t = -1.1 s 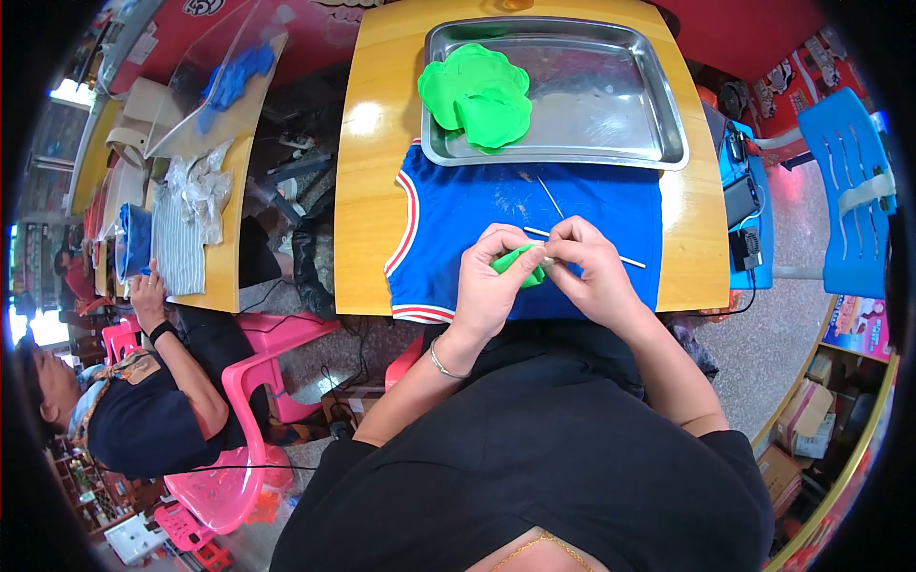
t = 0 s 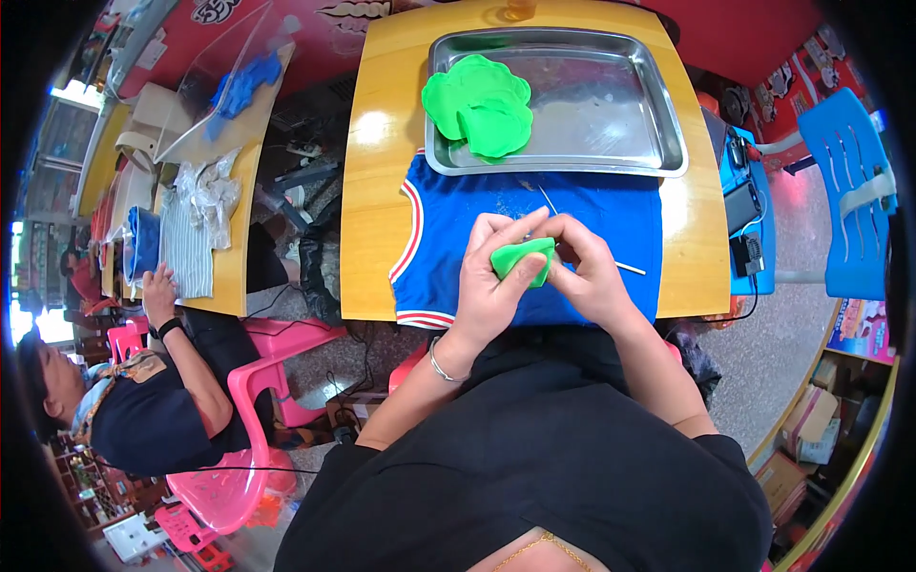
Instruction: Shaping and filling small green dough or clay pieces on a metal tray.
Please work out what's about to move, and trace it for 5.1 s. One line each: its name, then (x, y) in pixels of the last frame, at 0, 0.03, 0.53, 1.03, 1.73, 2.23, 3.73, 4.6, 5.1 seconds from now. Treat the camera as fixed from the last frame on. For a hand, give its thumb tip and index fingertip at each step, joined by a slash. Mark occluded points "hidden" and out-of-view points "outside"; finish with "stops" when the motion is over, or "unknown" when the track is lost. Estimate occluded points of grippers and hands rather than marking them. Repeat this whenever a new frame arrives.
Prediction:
small green dough-like piece: (522, 260) (524, 260) (524, 259) (519, 257) (517, 258) (508, 254) (514, 241) (522, 252) (538, 262)
left hand: (550, 256)/(544, 211) (553, 257)/(543, 209) (531, 249)/(519, 236) (527, 242)/(533, 229) (524, 235)/(527, 227) (512, 228)/(512, 229) (519, 236)/(517, 216) (527, 244)/(534, 233) (526, 233)/(540, 236)
right hand: (546, 245)/(552, 232) (546, 248)/(551, 235) (544, 252)/(543, 236) (551, 247)/(558, 230) (544, 245)/(550, 234) (534, 272)/(536, 246) (529, 272)/(545, 234) (543, 274)/(541, 242) (542, 264)/(556, 237)

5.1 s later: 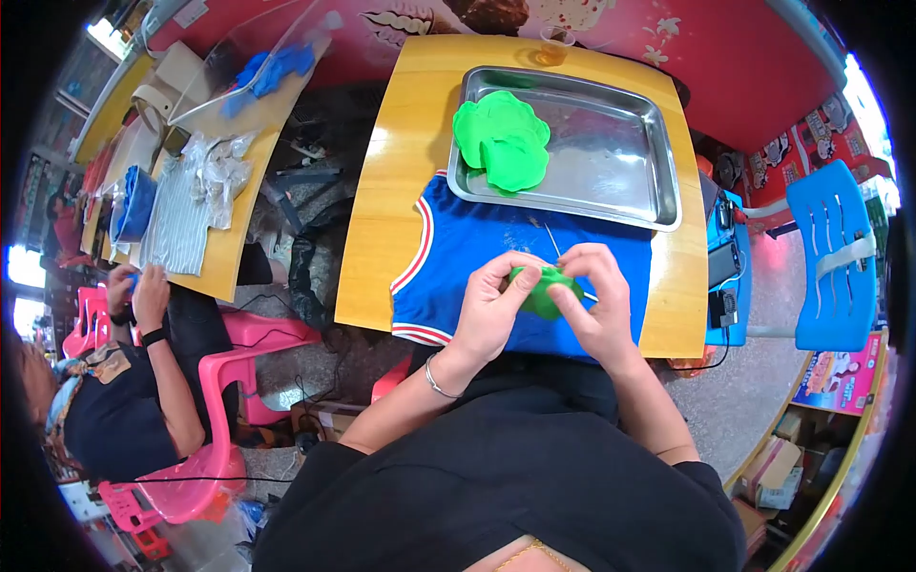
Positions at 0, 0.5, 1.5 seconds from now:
small green dough-like piece: (545, 292) (570, 266) (673, 312)
left hand: (540, 264)/(550, 269) (495, 235)/(563, 232) (503, 230)/(547, 212)
right hand: (548, 294)/(564, 272) (586, 252)/(590, 237) (657, 270)/(639, 260)

